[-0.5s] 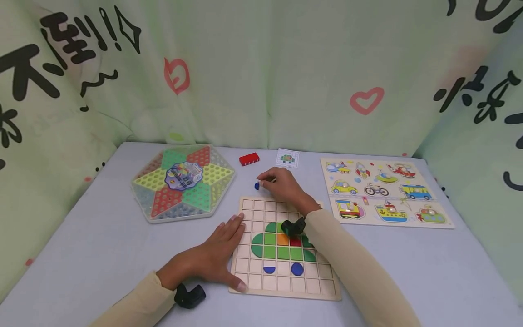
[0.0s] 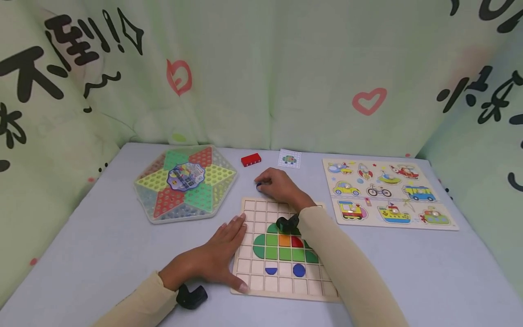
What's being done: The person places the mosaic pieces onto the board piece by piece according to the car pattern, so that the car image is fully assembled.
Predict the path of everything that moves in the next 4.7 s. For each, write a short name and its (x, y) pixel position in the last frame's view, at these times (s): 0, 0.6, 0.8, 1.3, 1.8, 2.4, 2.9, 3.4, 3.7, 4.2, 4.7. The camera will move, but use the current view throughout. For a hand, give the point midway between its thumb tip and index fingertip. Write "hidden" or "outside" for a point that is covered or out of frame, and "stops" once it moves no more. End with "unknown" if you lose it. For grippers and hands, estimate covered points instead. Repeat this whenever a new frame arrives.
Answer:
blue semicircle mosaic piece: (258, 188) (263, 191) (265, 192) (268, 187) (267, 211) (269, 238) (268, 256) (269, 263) stops
right hand: (264, 184) (269, 189) (271, 189) (276, 187) (275, 210) (276, 236) (276, 254) (275, 260) (275, 261) (274, 255) (275, 255)

